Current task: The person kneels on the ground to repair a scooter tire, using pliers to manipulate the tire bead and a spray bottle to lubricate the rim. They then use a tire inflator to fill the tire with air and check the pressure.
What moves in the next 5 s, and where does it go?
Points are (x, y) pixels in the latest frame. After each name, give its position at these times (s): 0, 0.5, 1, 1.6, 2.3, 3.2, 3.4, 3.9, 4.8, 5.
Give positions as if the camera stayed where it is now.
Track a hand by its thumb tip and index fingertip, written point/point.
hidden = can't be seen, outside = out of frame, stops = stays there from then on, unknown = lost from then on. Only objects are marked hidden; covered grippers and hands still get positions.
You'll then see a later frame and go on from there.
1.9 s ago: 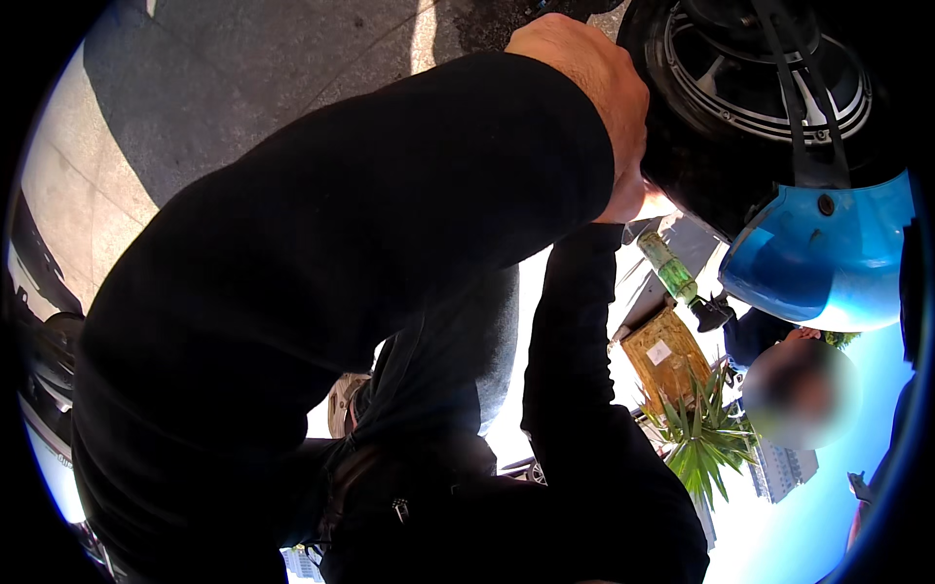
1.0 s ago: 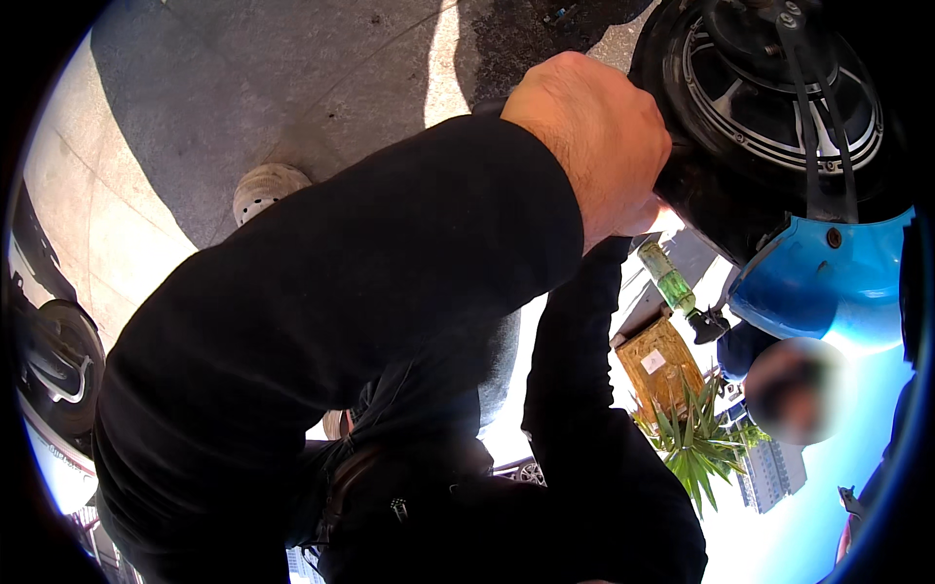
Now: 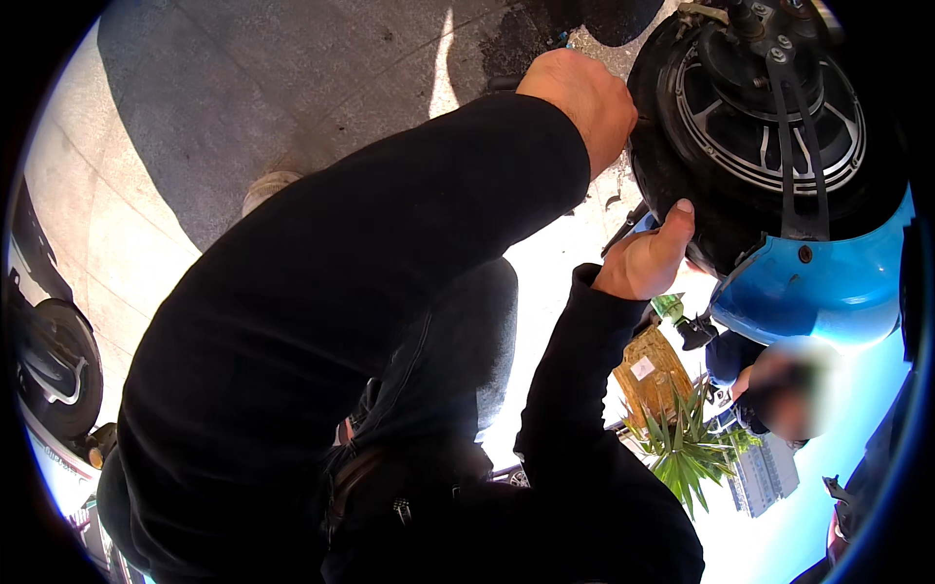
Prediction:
blue-handled pliers: (548, 91) (601, 154) (582, 146) (587, 157) (566, 127) (633, 191) (623, 205) (620, 179) (619, 177) (620, 171)
left hand: (590, 123)/(594, 107) (606, 195)/(617, 168) (610, 172)/(616, 152) (612, 201)/(619, 177) (592, 168)/(601, 148) (652, 222)/(629, 191) (628, 246)/(604, 222) (626, 212)/(617, 185) (619, 211)/(606, 187) (633, 199)/(610, 172)
right hand: (681, 204)/(672, 184) (663, 181)/(640, 146) (688, 201)/(675, 179) (670, 196)/(639, 146) (653, 164)/(631, 133) (660, 177)/(637, 153) (649, 172)/(623, 150) (651, 168)/(618, 149) (643, 165)/(595, 141) (659, 174)/(615, 149)

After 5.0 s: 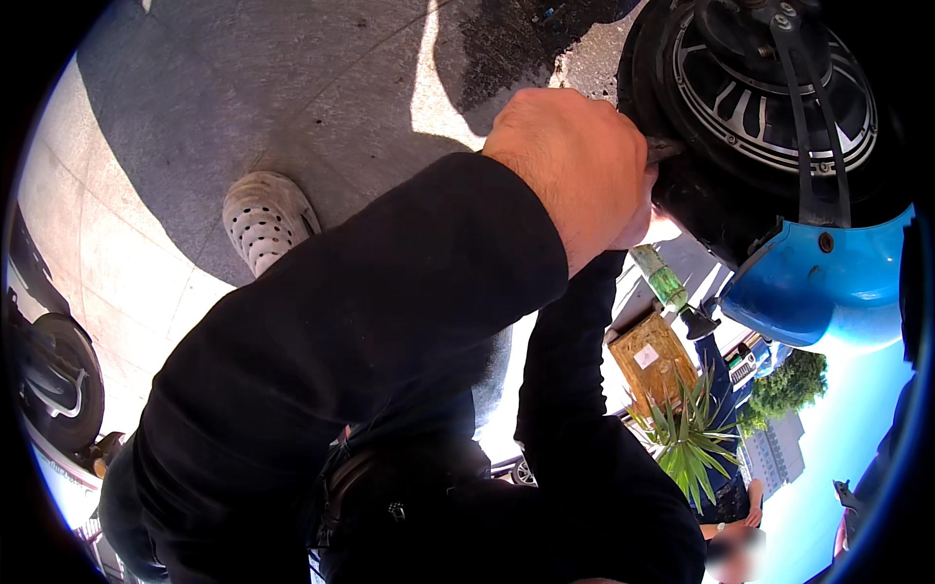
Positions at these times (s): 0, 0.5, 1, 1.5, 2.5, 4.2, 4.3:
blue-handled pliers: (606, 150) (613, 149) (610, 162) (615, 157) (638, 185) hidden hidden
left hand: (622, 181)/(595, 152) (625, 182)/(589, 152) (603, 197)/(593, 164) (596, 179)/(595, 158) (613, 196)/(615, 169) (570, 118)/(573, 106) (574, 105)/(572, 97)
right hand: (652, 154)/(603, 129) (640, 149)/(589, 122) (640, 152)/(615, 130) (612, 141)/(610, 130) (690, 194)/(677, 171) (670, 175)/(665, 155) (668, 172)/(653, 151)

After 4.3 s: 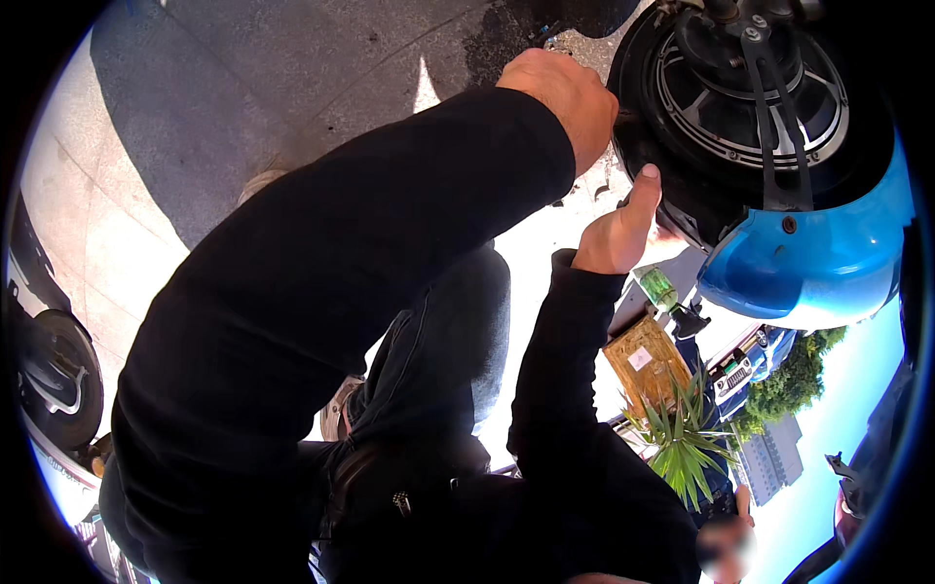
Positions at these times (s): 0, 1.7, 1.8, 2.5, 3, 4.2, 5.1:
blue-handled pliers: hidden (331, 109) (309, 115) (295, 102) stops
green spray bottle with black nozzle: (662, 293) (660, 279) (666, 276) (511, 235) (542, 239) (537, 222) (534, 221)
scooter wheel with black tire: (749, 92) (671, 71) (671, 71) (671, 71) (690, 118) (679, 136) (682, 145)
left hand: (570, 121)/(568, 113) (358, 129)/(358, 67) (392, 122)/(390, 56) (568, 112)/(575, 101) (642, 146)/(632, 162) (639, 134)/(626, 136) (650, 126)/(652, 150)
right hand: (655, 179)/(642, 161) (680, 287)/(679, 285) (693, 281)/(689, 278) (570, 168)/(566, 192) (618, 176)/(623, 198) (614, 159)/(611, 189) (602, 163)/(604, 182)

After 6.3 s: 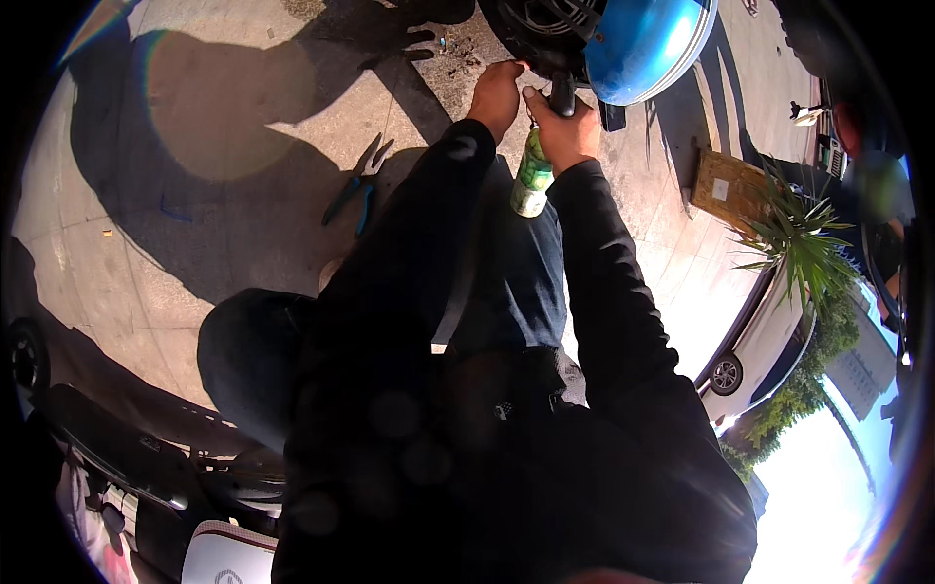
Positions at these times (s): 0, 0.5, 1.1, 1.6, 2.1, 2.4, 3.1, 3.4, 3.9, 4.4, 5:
green spray bottle with black nozzle: (538, 161) (547, 167) (535, 129) (619, 179) (614, 214) stops
scooter wheel with black tire: (548, 20) (539, 7) outside outside outside outside outside outside outside outside outside
small bent metal valve stem: hidden hidden hidden (547, 129) (547, 129) (547, 129) (543, 64) (534, 62) (551, 48) hidden hidden
left hand: (517, 66)/(528, 63) (512, 58)/(531, 55) (505, 41)/(519, 38) (514, 68)/(500, 39) (497, 82)/(483, 59) (478, 33)/(494, 35) (504, 53)/(514, 52) (477, 55)/(495, 49) (508, 41)/(516, 31) (518, 67)/(526, 60) (578, 73)/(534, 45)
right hand: (524, 92)/(541, 105) (523, 87)/(546, 91) (521, 100)/(533, 97) (610, 171)/(627, 165) (551, 134)/(547, 121) (541, 135)/(539, 121) (563, 84)/(559, 73) (556, 78)/(546, 68) (566, 67)/(562, 60) (515, 1)/(467, 6) (499, 11)/(476, 6)

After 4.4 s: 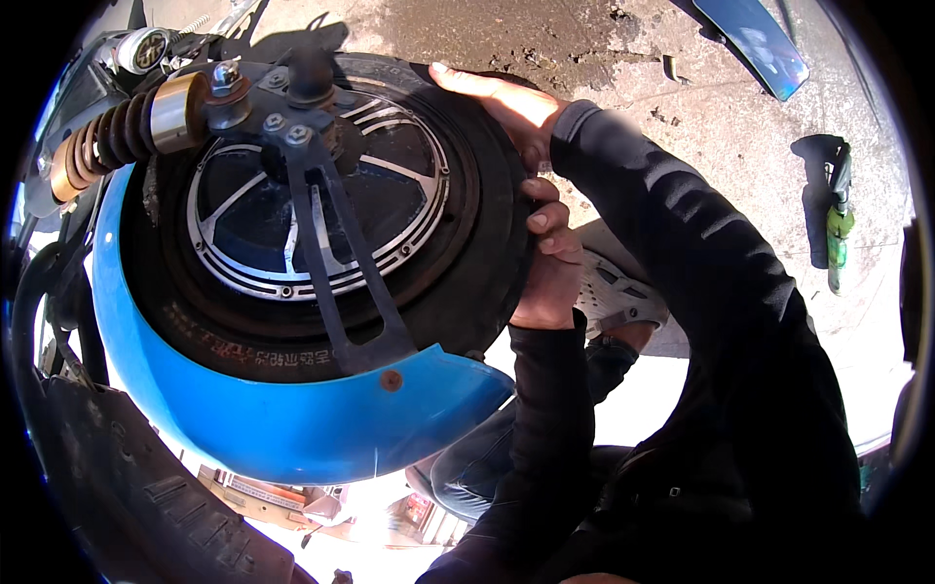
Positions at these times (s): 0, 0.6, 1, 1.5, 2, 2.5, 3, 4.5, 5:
scooter wheel with black tire: (317, 193) (331, 188) (336, 184) (334, 189) (329, 186) (332, 189) (336, 190) (314, 192) (331, 187)
left hand: (493, 218)/(506, 176) (505, 262)/(433, 275) (537, 287)/(482, 274) (544, 278)/(496, 259) (529, 288)/(487, 268) (518, 284)/(471, 267) (557, 272)/(481, 254) (455, 266)/(466, 248) (441, 267)/(456, 236)
right hand: (429, 82)/(419, 124) (444, 93)/(424, 116) (434, 59)/(443, 89) (487, 99)/(469, 133) (480, 123)/(454, 137) (473, 110)/(440, 134) (496, 144)/(461, 176) (487, 148)/(464, 161) (484, 161)/(471, 152)

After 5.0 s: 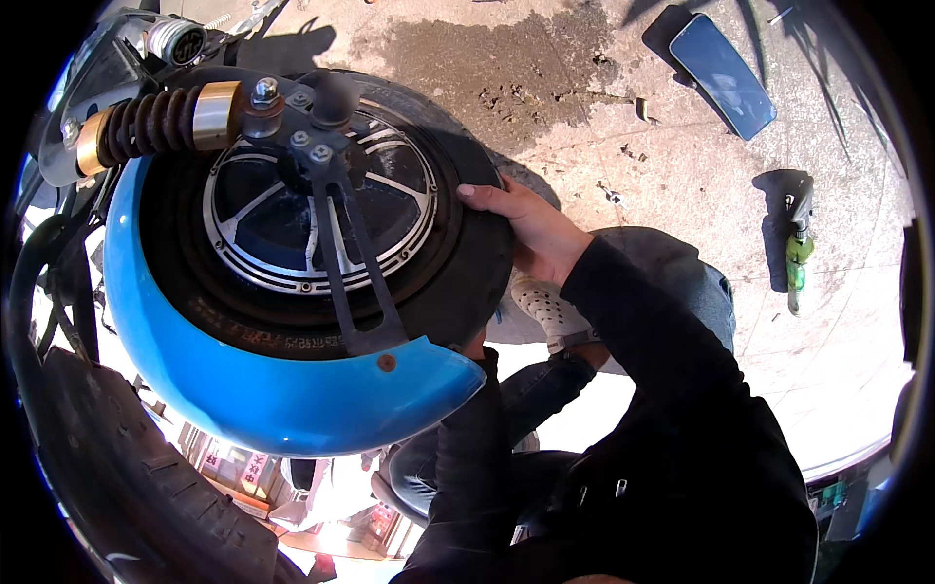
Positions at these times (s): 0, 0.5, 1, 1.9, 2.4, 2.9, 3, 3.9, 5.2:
scooter wheel with black tire: (320, 201) (320, 216) (319, 228) (317, 224) (318, 221) (318, 220) (317, 219) (314, 224) (321, 191)
left hand: (416, 284)/(431, 256) (473, 275)/(436, 260) (493, 303)/(446, 287) (491, 301)/(445, 284) (486, 304)/(442, 286) (483, 302)/(440, 284) (483, 302)/(442, 284) (480, 293)/(441, 274) (432, 269)/(439, 231)

